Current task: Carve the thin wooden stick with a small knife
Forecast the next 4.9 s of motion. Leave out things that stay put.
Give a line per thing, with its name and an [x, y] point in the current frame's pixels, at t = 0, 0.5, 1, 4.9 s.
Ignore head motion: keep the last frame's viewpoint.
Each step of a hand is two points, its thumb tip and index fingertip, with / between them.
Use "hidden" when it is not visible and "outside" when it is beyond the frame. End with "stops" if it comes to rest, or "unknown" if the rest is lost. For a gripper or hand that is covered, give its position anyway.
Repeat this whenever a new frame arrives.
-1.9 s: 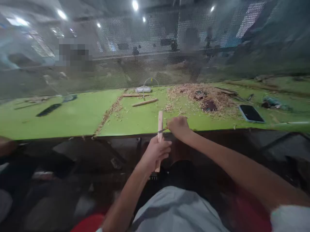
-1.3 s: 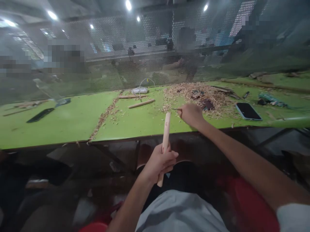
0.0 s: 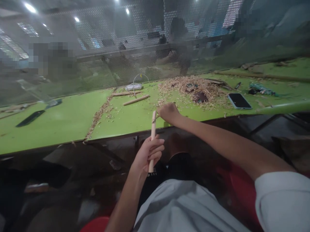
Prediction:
thin pale wooden stick: [153, 141] [154, 142] [170, 153] [150, 135]
small carving knife: hidden [160, 123] [173, 100] [166, 117]
left hand: [166, 140]/[154, 142] [168, 144]/[155, 145] [178, 157]/[165, 152] [157, 130]/[153, 140]

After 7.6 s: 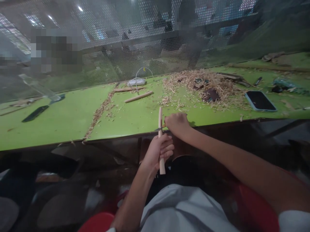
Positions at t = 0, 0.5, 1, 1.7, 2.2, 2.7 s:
thin pale wooden stick: [161, 139] [160, 141] [160, 146] [160, 142] [158, 141] [158, 145]
small carving knife: hidden hidden [178, 94] [168, 134] [174, 112] [178, 94]
left hand: [174, 136]/[163, 140] [171, 137]/[162, 140] [173, 141]/[161, 148] [172, 138]/[162, 145] [169, 136]/[159, 143] [171, 142]/[161, 148]

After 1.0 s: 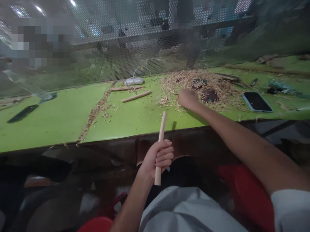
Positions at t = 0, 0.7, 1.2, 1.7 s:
small carving knife: [177, 94] [168, 134] [173, 112] [177, 94]
left hand: [173, 143]/[161, 149] [173, 140]/[163, 147] [170, 137]/[159, 145] [172, 144]/[161, 150]
right hand: [180, 96]/[182, 98] [170, 130]/[170, 133] unknown

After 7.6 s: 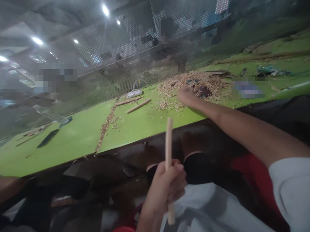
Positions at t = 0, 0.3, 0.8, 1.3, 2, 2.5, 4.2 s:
thin pale wooden stick: [169, 169] [159, 156] [156, 150] [161, 135] [153, 133] [153, 140] [153, 141]
small carving knife: hidden [177, 101] [196, 129] [176, 116] [159, 118] hidden hidden
left hand: [183, 161]/[173, 169] [168, 148]/[161, 159] [152, 140]/[159, 157] [162, 130]/[166, 142] [156, 119]/[157, 135] [157, 126]/[158, 141] [155, 128]/[158, 143]
right hand: [175, 96]/[177, 101] [173, 107]/[178, 110] [182, 130]/[190, 142] [172, 115]/[176, 123] [159, 110]/[160, 113] unknown

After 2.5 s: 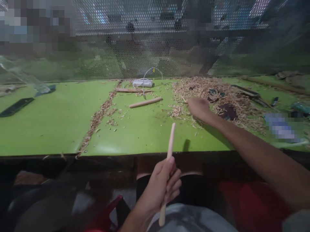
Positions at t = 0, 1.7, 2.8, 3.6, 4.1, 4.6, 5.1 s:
small carving knife: hidden hidden [181, 113] [172, 132] [172, 131] [173, 133] [173, 134]
left hand: [177, 155]/[173, 175] [175, 158]/[171, 177] [173, 153]/[170, 171] [174, 153]/[171, 170] [173, 152]/[170, 171] [176, 156]/[173, 176] [170, 152]/[169, 170]

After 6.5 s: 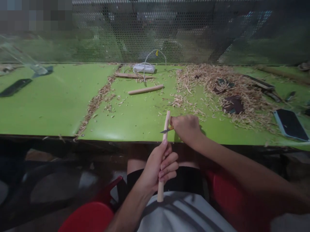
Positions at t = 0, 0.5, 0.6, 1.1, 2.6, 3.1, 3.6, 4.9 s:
thin pale wooden stick: [163, 156] [169, 167] [167, 163] [168, 161] [161, 156] [159, 156] [156, 171] [173, 204]
small carving knife: [170, 129] [193, 101] [191, 105] [172, 130] [171, 128] [180, 111] [189, 93] [175, 158]
left hand: [170, 137]/[166, 155] [177, 150]/[172, 168] [174, 146]/[168, 164] [171, 143]/[167, 160] [160, 137]/[159, 156] [162, 138]/[157, 154] [159, 157]/[154, 175] [194, 188]/[177, 183]
right hand: [176, 121]/[175, 125] [194, 102]/[196, 106] [191, 106]/[192, 110] [179, 122]/[176, 126] [176, 120]/[175, 126] unknown

